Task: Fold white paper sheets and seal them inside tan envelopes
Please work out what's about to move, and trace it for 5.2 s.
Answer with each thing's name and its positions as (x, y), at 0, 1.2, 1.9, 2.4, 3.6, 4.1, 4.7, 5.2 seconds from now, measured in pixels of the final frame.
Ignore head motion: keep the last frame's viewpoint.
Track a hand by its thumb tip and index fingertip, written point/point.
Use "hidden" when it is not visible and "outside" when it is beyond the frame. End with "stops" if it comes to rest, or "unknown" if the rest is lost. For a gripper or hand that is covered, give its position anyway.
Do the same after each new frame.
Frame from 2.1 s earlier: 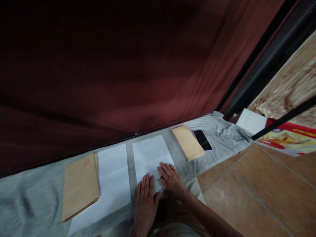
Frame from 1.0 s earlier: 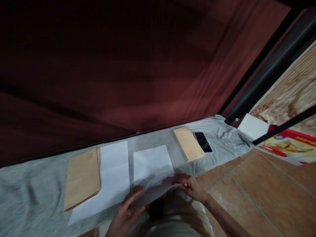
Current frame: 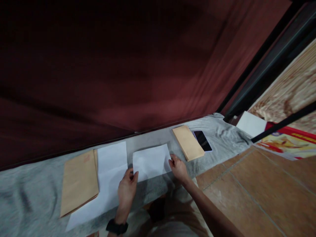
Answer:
left hand: (136, 172)/(135, 171) (150, 164)/(149, 156) (149, 162)/(145, 153) (148, 163)/(144, 153) (157, 164)/(152, 155) (146, 172)/(140, 162) (146, 172)/(140, 162) (150, 173)/(145, 162)
right hand: (170, 161)/(169, 157) (155, 166)/(153, 156) (161, 159)/(161, 151) (153, 159)/(152, 152) (163, 158)/(164, 149) (163, 158)/(164, 149) (160, 172)/(159, 161) (167, 171)/(168, 160)

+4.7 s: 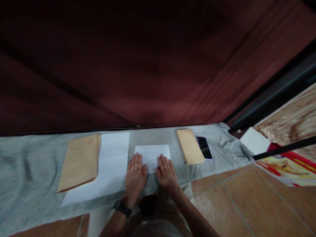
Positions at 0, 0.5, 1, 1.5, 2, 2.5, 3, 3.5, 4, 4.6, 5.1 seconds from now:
white paper sheet: (152, 159) (152, 159) (152, 158) (152, 158) (153, 158) (153, 158) (162, 148) (153, 158) stops
left hand: (145, 166)/(141, 155) (148, 168)/(145, 156) (148, 171)/(145, 161) (154, 156)/(152, 147) (148, 157)/(143, 148) (146, 160)/(141, 150) (170, 169)/(162, 150) (148, 161)/(153, 160) (150, 174)/(152, 176) (155, 168)/(151, 156) (153, 163)/(149, 152)
right hand: (158, 169)/(158, 158) (165, 170)/(167, 159) (165, 168)/(167, 158) (155, 157)/(154, 149) (164, 155)/(167, 147) (169, 156)/(168, 153) (171, 150)/(167, 151) (161, 163)/(156, 157) (158, 164)/(153, 158) (156, 164)/(154, 155) (166, 163)/(167, 153)

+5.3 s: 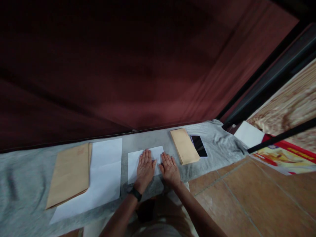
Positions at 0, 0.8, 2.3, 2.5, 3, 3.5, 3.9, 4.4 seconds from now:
left hand: (154, 161)/(149, 152) (143, 165)/(143, 155) (144, 177)/(140, 165) (145, 182)/(143, 169) (149, 188)/(147, 174) (145, 191)/(137, 176) (143, 191)/(135, 177) (151, 187)/(146, 173)
right hand: (161, 165)/(161, 155) (145, 159)/(144, 152) (159, 157)/(160, 149) (158, 158)/(160, 149) (151, 176)/(149, 166) (164, 173)/(164, 162) (167, 172)/(166, 162) (156, 180)/(154, 169)

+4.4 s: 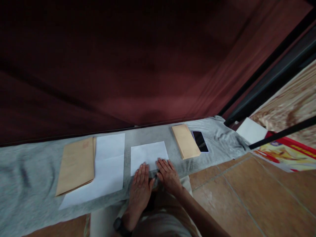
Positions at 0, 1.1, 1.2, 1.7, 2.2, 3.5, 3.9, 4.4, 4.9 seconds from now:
left hand: (152, 180)/(148, 166) (149, 175)/(149, 162) (148, 175)/(146, 162) (141, 176)/(138, 162) (150, 169)/(150, 157) (149, 163)/(149, 152) (146, 162)/(143, 151) stops
right hand: (157, 173)/(156, 163) (153, 169)/(152, 159) (155, 168)/(155, 158) (164, 165)/(166, 155) (151, 165)/(150, 156) (150, 160)/(150, 152) (153, 158)/(156, 148) (152, 155)/(154, 146) (152, 153)/(154, 145)

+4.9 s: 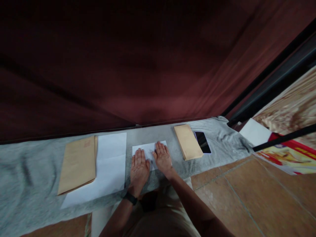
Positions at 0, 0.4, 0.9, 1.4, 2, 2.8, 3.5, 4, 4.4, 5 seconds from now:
white paper sheet: (151, 157) (150, 157) (150, 157) (150, 156) (150, 155) (154, 148) (152, 155) (154, 161) stops
left hand: (146, 162)/(143, 151) (154, 156)/(154, 148) (145, 155)/(139, 147) (142, 157)/(136, 148) (142, 157)/(137, 149) (140, 156)/(137, 149) (145, 163)/(145, 161) unknown
right hand: (153, 153)/(156, 145) (156, 153)/(157, 145) (155, 153)/(157, 144) (165, 151)/(167, 144) (162, 154)/(162, 155) (166, 149)/(165, 148) (145, 174)/(141, 165) (155, 164)/(151, 157) (157, 165)/(154, 156) (162, 165)/(161, 155)

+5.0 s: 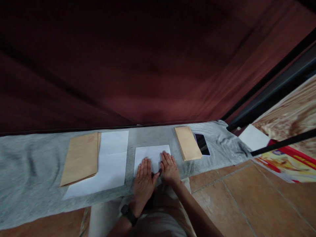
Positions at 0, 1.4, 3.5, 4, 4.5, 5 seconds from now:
white paper sheet: (153, 161) (153, 159) (147, 154) (151, 163) (154, 162) (153, 158)
left hand: (158, 174)/(151, 161) (148, 162)/(141, 152) (134, 158)/(133, 159) (139, 178)/(137, 174) (141, 178)/(143, 174) (142, 164)/(142, 167)
right hand: (162, 164)/(161, 155) (166, 157)/(166, 149) (167, 160)/(164, 150) (166, 178)/(155, 170) (164, 172)/(160, 169) (166, 160)/(165, 162)

